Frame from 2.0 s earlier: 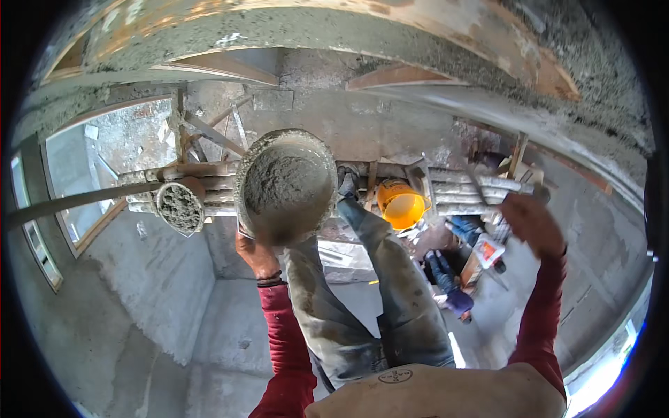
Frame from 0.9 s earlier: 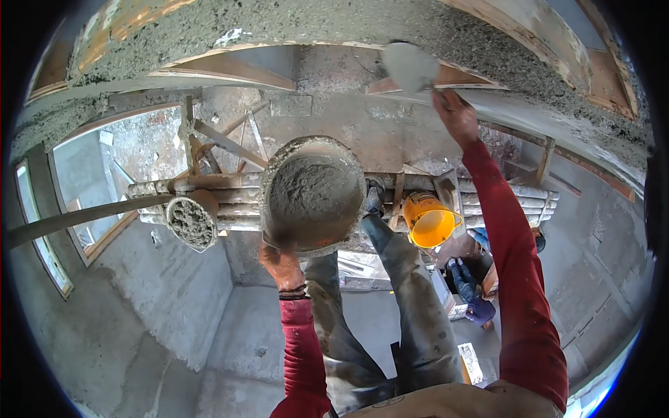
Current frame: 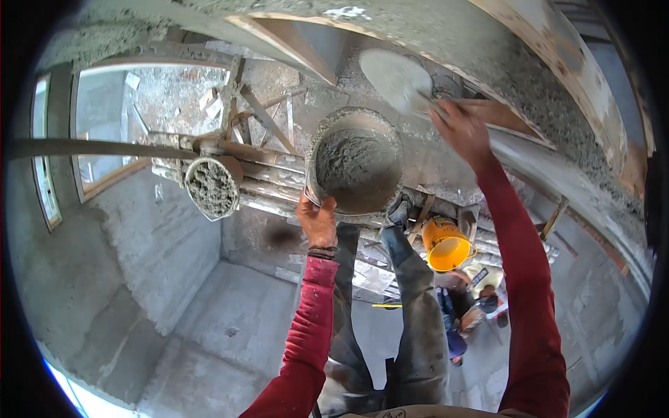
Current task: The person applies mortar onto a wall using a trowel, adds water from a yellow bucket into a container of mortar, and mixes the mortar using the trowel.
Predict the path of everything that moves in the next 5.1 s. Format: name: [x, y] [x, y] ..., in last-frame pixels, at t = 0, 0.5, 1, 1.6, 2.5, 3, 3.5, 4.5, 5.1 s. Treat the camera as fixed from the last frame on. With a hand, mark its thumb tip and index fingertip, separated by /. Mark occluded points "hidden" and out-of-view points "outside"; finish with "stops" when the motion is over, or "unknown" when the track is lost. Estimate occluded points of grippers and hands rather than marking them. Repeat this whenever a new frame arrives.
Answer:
grey mortar bucket: [354, 164] [337, 169] [302, 183] [310, 191] [366, 178] [332, 197] [339, 221] [429, 257] [503, 351]
wooden-handled trowel: [408, 88] [389, 168] [356, 110] [334, 42] [393, 193] [428, 186] [337, 26] [432, 278] [464, 334]
left hand: [331, 193]/[324, 179] [307, 205]/[300, 187] [278, 222]/[269, 208] [283, 231]/[274, 213] [342, 221]/[327, 192] [303, 245]/[291, 226] [309, 272]/[298, 253] [368, 310]/[362, 280] [412, 384]/[436, 374]
right hand: [432, 114]/[439, 106] [417, 178]/[424, 175] [412, 122]/[427, 130] [358, 63]/[369, 62] [424, 204]/[433, 194] [488, 196]/[503, 196] [387, 73]/[402, 66] [471, 308]/[483, 292] [455, 372]/[441, 365]

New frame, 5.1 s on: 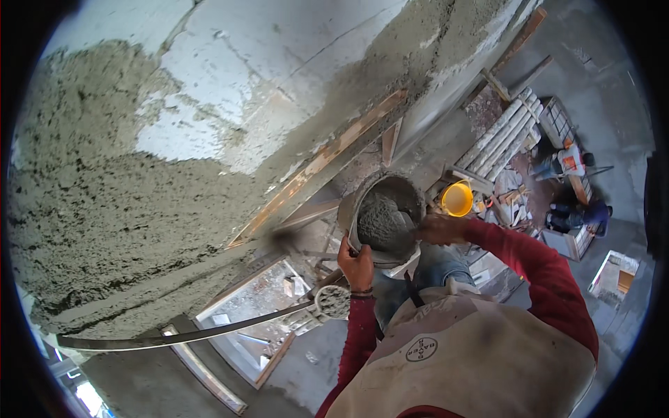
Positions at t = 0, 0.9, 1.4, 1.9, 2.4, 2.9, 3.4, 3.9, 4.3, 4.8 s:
grey mortar bucket: [384, 217] [323, 236] [320, 248] [349, 227] [324, 230] [297, 265] [307, 270] [332, 242] [318, 253] [312, 260]
wooden-handled trowel: [400, 225] [585, 175] [344, 231] [375, 249] [546, 206] [371, 15] [345, 267] [381, 262] hidden [346, 271]
left hand: [363, 242]/[360, 236] [299, 258]/[292, 243] [300, 264]/[295, 253] [316, 247]/[313, 234] [296, 247]/[287, 240] [274, 281]/[268, 273] [286, 286]/[283, 271] [300, 252]/[294, 236] [288, 267]/[281, 255] [280, 272]/[279, 263]
right hand: [418, 235]/[428, 240] [562, 174]/[557, 156] [359, 273]/[363, 260] [388, 262]/[388, 274] [528, 242]/[513, 207] [373, 104]/[394, 83] [355, 283]/[361, 291] [395, 281]/[370, 284] [615, 83]/[613, 77] [362, 307]/[360, 295]

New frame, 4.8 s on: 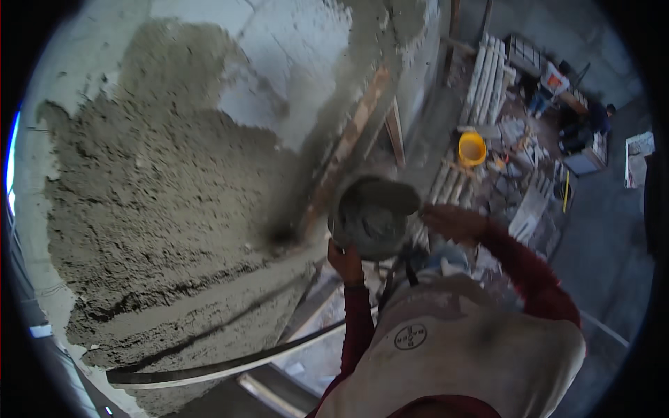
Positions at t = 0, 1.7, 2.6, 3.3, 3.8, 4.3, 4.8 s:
grey mortar bucket: [371, 218] [367, 225] [358, 223] [351, 254] [349, 240] [365, 201] [346, 246]
wooden-handled trowel: [402, 202] [407, 202] [517, 36] [373, 188] [388, 244] [386, 217] [492, 63]
left hand: [347, 240]/[344, 234] [349, 245]/[345, 241] [336, 244]/[329, 237] [325, 264]/[314, 252] [328, 258]/[318, 235] [334, 217]/[328, 200] [321, 261]/[312, 247]
right hand: [428, 226]/[423, 220] [426, 212]/[424, 214] [504, 75]/[480, 49] [401, 224]/[396, 220] [385, 239]/[398, 249] [411, 223]/[411, 243] [441, 64]/[440, 61]

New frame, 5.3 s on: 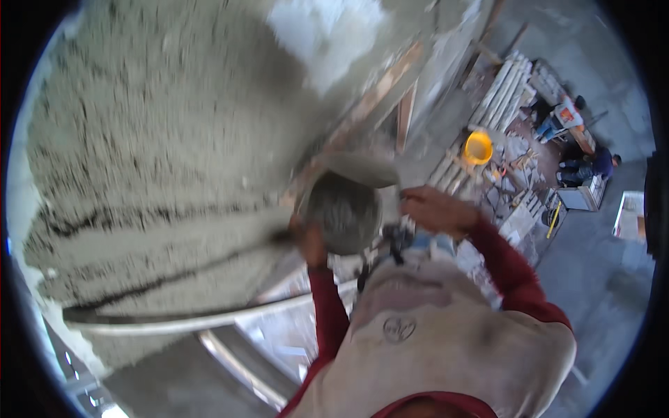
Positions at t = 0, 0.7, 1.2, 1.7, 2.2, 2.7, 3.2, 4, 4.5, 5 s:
grey mortar bucket: [341, 210] [376, 159] [350, 209] [347, 203] [402, 165] [368, 177] [340, 223] [395, 169] [365, 173] [335, 211]
wooden-handled trowel: [376, 178] [395, 186] [555, 55] [386, 179] [405, 194] [534, 93] [341, 79] [389, 200] [505, 101] [337, 16]
left hand: [316, 218]/[311, 204] [339, 165]/[336, 147] [320, 213]/[317, 204] [318, 207]/[314, 188] [359, 167]/[364, 143] [335, 186]/[332, 171] [311, 230]/[307, 220] [356, 175]/[365, 148] [330, 186]/[324, 161] [306, 227]/[296, 213]
right hand: [402, 206]/[404, 206] [414, 198]/[410, 214] [512, 31]/[505, 30] [414, 208]/[412, 215] [420, 209]/[420, 226] [530, 122]/[507, 116] [353, 120]/[351, 118] [400, 203]/[406, 223] [512, 126]/[492, 136] [330, 39]/[328, 51]

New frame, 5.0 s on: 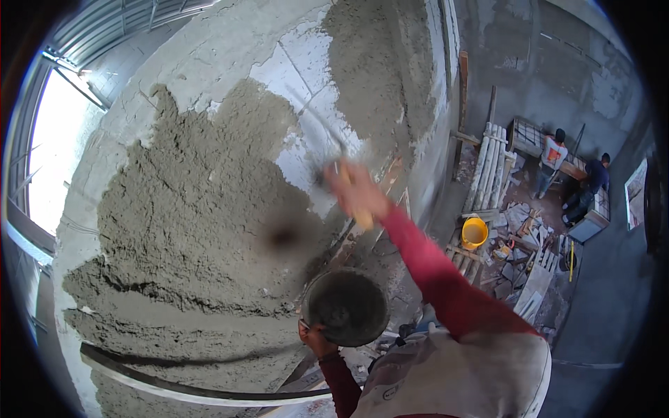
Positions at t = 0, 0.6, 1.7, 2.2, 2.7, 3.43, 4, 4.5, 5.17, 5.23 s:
grey mortar bucket: [346, 306] [372, 284] [398, 250] [360, 285] [345, 311] [379, 250] [356, 306] [346, 314] [365, 286] [370, 281]
wooden-handled trowel: [334, 148] [389, 296] [401, 278] [506, 135] [328, 251] [381, 283] [497, 133] [353, 300] [400, 284] [398, 277]
left hand: [321, 320]/[312, 308] [344, 293]/[341, 277] [364, 255]/[364, 235] [332, 292]/[329, 281] [322, 323]/[313, 311] [345, 270]/[344, 249] [333, 312]/[327, 301] [325, 323]/[320, 316] [353, 292]/[352, 266] [356, 289]/[355, 262]
right hand: [331, 167]/[331, 177] [402, 306]/[404, 303] [417, 284]/[422, 298] [483, 141]/[459, 144] [342, 288]/[345, 290] [399, 284]/[404, 297] [462, 122]/[435, 121] [377, 316]/[380, 314] [409, 288]/[410, 286] [404, 285]/[407, 281]

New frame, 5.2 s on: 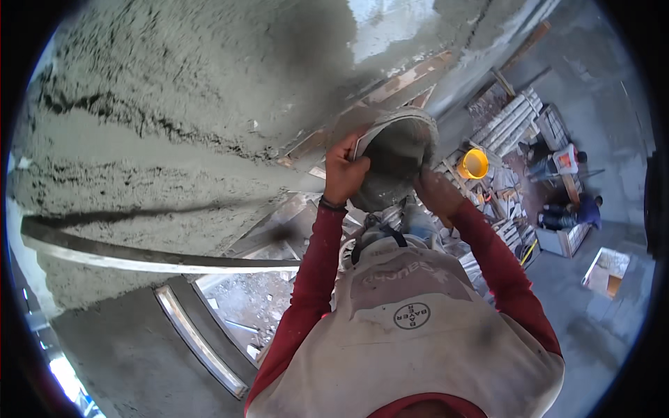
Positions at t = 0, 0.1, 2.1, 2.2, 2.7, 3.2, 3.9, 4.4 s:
grey mortar bucket: [385, 157] [394, 153] [366, 175] [383, 168] [400, 152] [408, 148] [409, 127] [456, 94]
wooden-handled trowel: [410, 172] [413, 164] [394, 179] [377, 184] [403, 188] [399, 172] [417, 157] [445, 157]
left hand: [368, 158]/[378, 127] [374, 155]/[385, 124] [341, 181]/[343, 160] [358, 173]/[364, 152] [372, 158]/[373, 131] [369, 151]/[374, 129] [387, 145]/[390, 114] [398, 116]/[425, 107]
right hand: [418, 181]/[419, 179] [417, 175]/[420, 172] [398, 183]/[402, 187] [393, 189]/[401, 191] [411, 182]/[411, 191] [416, 178]/[419, 176] [416, 156]/[418, 170] [443, 143]/[443, 165]

